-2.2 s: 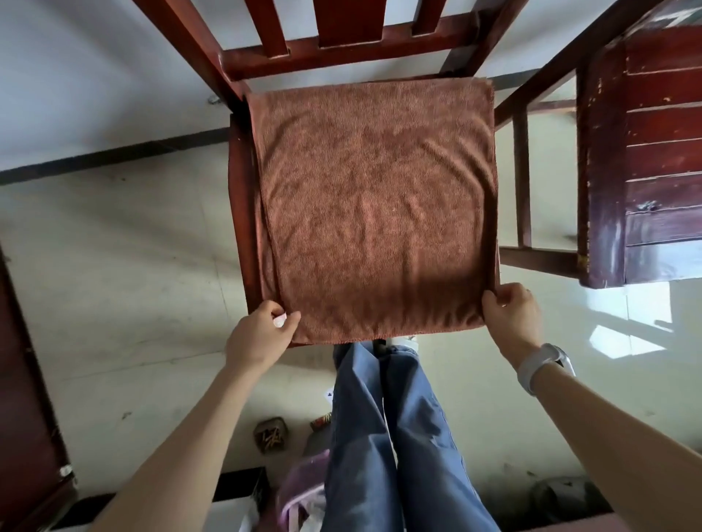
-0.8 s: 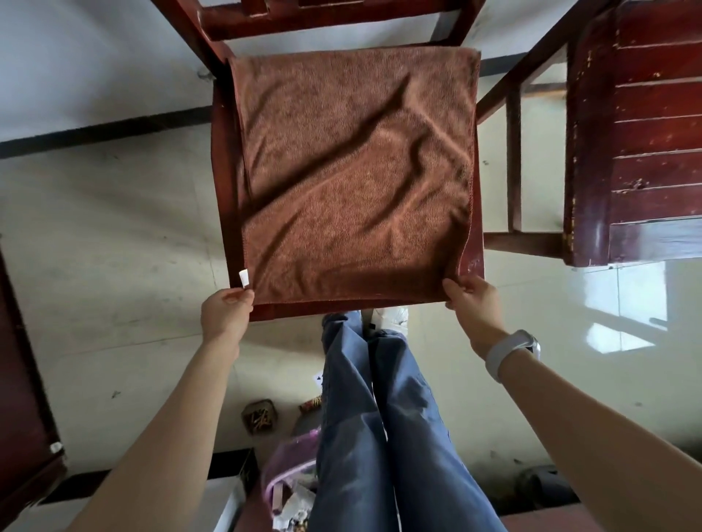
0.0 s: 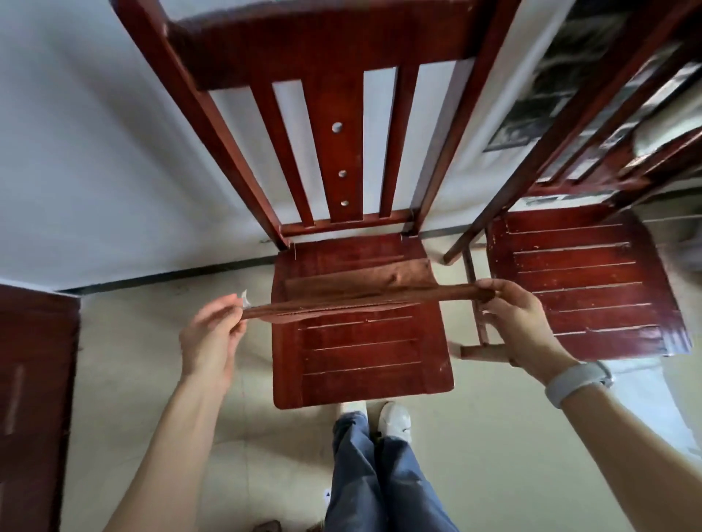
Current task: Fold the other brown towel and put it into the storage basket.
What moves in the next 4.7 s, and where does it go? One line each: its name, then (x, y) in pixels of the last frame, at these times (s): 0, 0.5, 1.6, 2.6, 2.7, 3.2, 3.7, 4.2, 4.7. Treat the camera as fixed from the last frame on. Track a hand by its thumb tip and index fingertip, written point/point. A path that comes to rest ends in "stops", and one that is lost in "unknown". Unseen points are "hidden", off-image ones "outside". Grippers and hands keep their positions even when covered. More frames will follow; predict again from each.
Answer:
brown towel: (360, 294) (373, 313) (395, 362) (356, 326) (357, 322) (354, 303) (356, 324) (358, 328) (358, 331)
left hand: (242, 308)/(238, 296) (233, 317)/(235, 299) (228, 391)/(241, 376) (266, 267)/(270, 261) (269, 256)/(272, 255) (268, 251)/(273, 249) (277, 343)/(280, 343) (283, 374)/(287, 374) (281, 382)/(286, 381)
right hand: (485, 304)/(470, 287) (525, 270)/(517, 262) (549, 343)/(545, 341) (442, 262)/(440, 261) (438, 254)/(435, 251) (434, 243)/(430, 239) (442, 342)/(439, 341) (438, 357)/(441, 361) (447, 366)/(442, 367)

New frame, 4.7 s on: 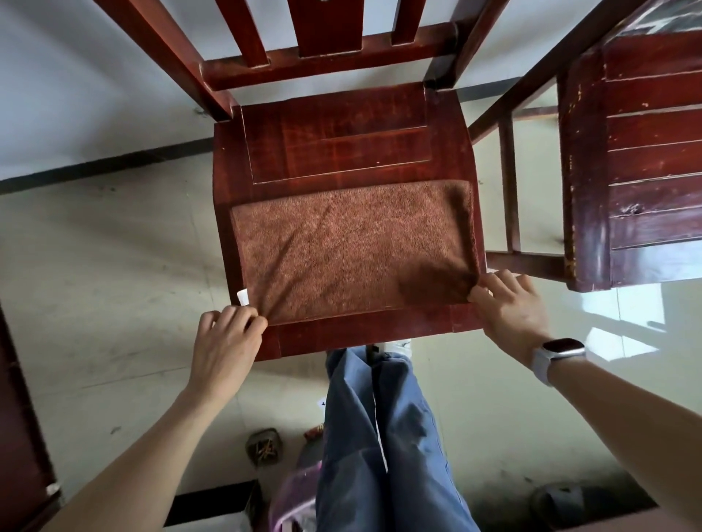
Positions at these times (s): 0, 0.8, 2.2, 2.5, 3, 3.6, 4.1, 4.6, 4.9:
brown towel: (356, 251) (354, 249) (353, 251) (357, 250) (288, 247) (291, 260) (286, 260) (295, 256) (297, 256)
left hand: (245, 329)/(253, 328) (297, 316)/(286, 231) (295, 328)/(286, 251) (298, 322)/(286, 247) (239, 291)/(248, 285) (244, 297)/(246, 296) (251, 303)/(251, 305) stops
right hand: (489, 298)/(482, 300) (428, 314)/(414, 244) (472, 251)/(469, 252) (473, 247)/(468, 243) (274, 268)/(265, 237) (292, 194)/(294, 183) (306, 236)/(303, 217) (336, 311)/(354, 251) (357, 305)/(358, 252)

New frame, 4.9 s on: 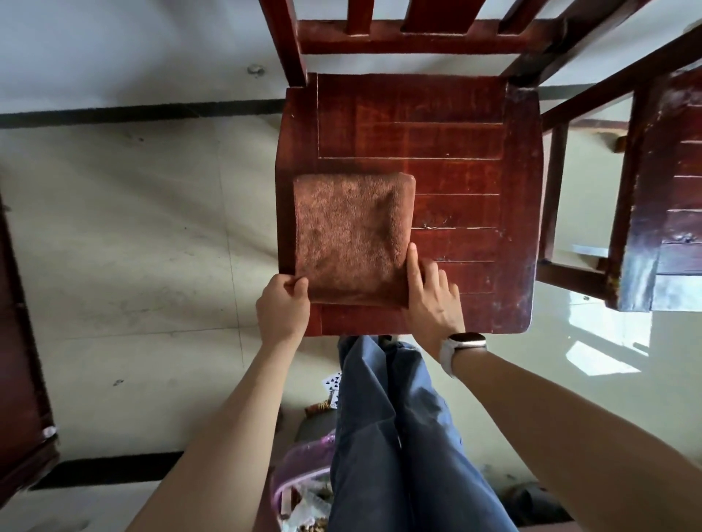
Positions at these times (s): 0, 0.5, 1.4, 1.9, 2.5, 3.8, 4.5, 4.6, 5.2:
brown towel: (352, 238) (352, 234) (353, 237) (356, 237) (356, 239) outside outside outside outside
left hand: (300, 275)/(295, 279) (335, 270)/(320, 233) (349, 246)/(319, 186) (305, 230)/(285, 210) (314, 228)/(304, 228) outside outside outside outside
right hand: (404, 295)/(415, 242) (374, 269)/(368, 234) (376, 235)/(374, 190) (403, 244)/(411, 220) (399, 237)/(405, 232) outside outside outside outside

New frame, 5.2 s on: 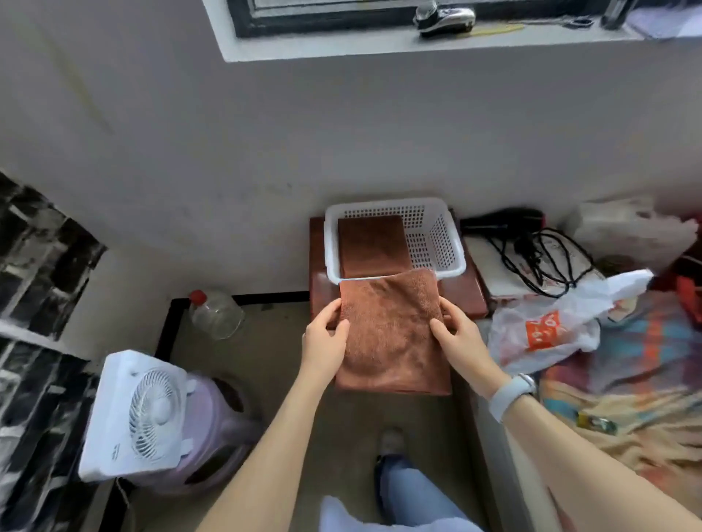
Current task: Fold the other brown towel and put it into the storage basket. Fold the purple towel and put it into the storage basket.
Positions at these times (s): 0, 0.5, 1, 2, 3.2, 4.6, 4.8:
brown towel: (392, 332) (373, 219) (373, 232) (371, 226) hidden hidden hidden
left hand: (344, 318)/(340, 297) (342, 224)/(337, 214) (365, 250)/(362, 230) (337, 203)/(326, 192) unknown
right hand: (431, 318)/(428, 294) (403, 217)/(402, 205) (400, 245)/(398, 226) (370, 199)/(362, 199) unknown

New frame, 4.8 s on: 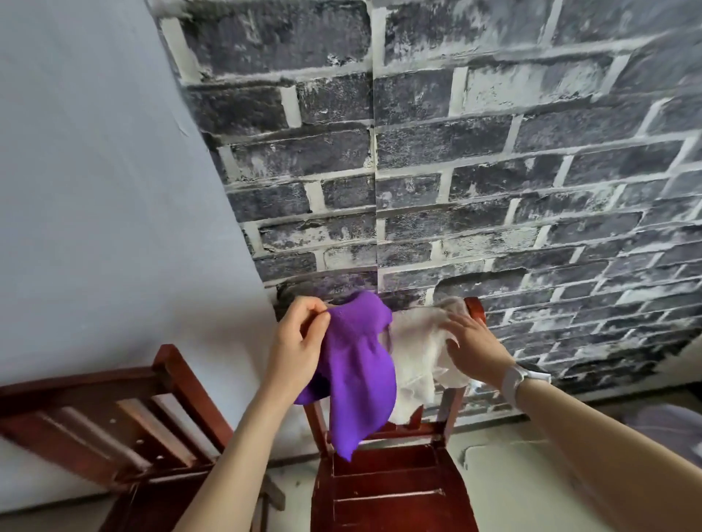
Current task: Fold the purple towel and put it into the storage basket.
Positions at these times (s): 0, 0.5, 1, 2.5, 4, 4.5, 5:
purple towel: (353, 367) (350, 459) (398, 529) (442, 466) (372, 470) (425, 496) (467, 515)
left hand: (327, 311)/(327, 312) (317, 409)/(323, 415) (322, 423)/(332, 429) (417, 380)/(414, 396) (292, 382)/(302, 383) (326, 407)/(336, 403) (378, 494)/(362, 418)
right hand: (445, 336)/(432, 316) (369, 414)/(352, 380) (405, 433)/(403, 442) (488, 430)/(474, 430) (421, 421)/(414, 417) (488, 488)/(511, 515) (574, 520)/(556, 496)

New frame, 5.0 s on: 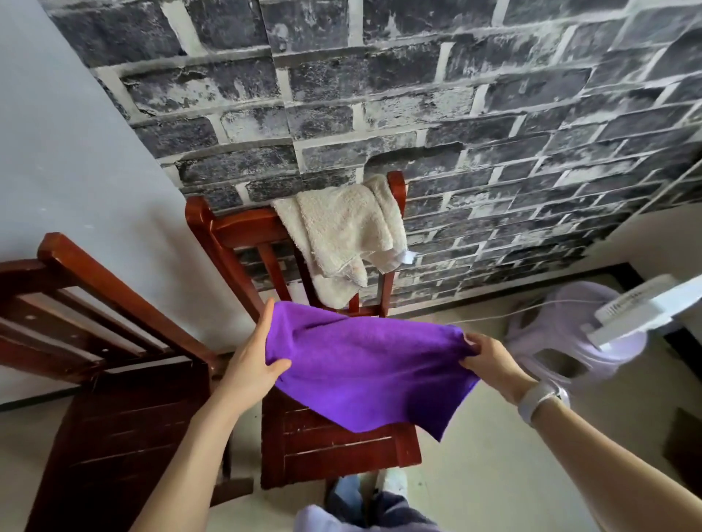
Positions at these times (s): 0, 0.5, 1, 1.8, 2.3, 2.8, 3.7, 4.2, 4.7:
purple towel: (370, 367) (365, 390) (353, 450) (340, 514) (339, 413) (343, 397) (342, 393) (331, 384) (336, 383)
left hand: (288, 357)/(270, 294) (252, 375)/(262, 368) (243, 480)/(248, 426) (232, 488)/(236, 483) (252, 375)/(247, 376) (270, 352)/(261, 345) (292, 478)/(285, 484) (254, 405)/(252, 408) (270, 452)/(265, 452)
right hand: (466, 365)/(456, 349) (460, 384)/(463, 376) (476, 421)/(474, 402) (458, 488)/(456, 483) (411, 357)/(409, 356) (392, 332)/(396, 321) (415, 465)/(412, 464) (404, 378)/(398, 377) (404, 443)/(402, 444)

